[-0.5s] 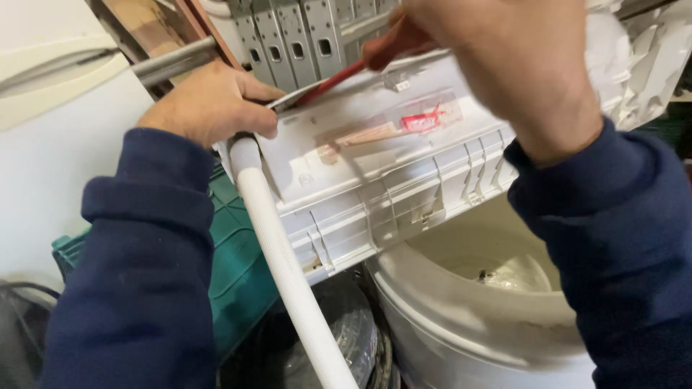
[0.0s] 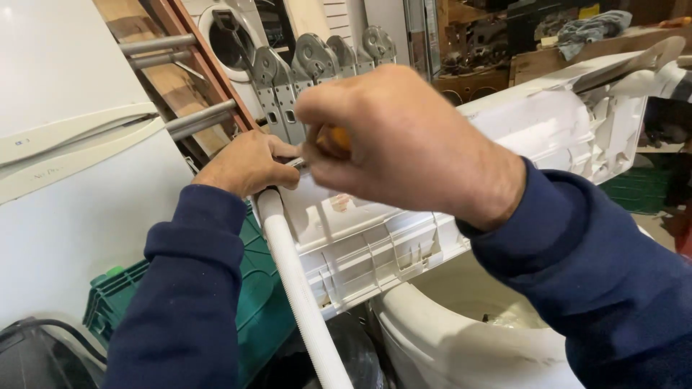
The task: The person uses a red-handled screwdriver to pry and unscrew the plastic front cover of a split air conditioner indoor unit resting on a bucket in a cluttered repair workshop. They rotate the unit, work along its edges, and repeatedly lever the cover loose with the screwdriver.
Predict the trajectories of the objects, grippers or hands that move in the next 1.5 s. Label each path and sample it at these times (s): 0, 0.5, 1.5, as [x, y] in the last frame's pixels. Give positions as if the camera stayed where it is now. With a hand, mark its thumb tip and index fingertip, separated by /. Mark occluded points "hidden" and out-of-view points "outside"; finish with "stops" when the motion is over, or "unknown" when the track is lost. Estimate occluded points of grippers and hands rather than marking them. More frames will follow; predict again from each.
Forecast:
red-handled screwdriver: [330, 146] [297, 163] [309, 167]
right hand: [300, 157]/[322, 129] [283, 173]/[295, 158] [282, 171]/[294, 151]

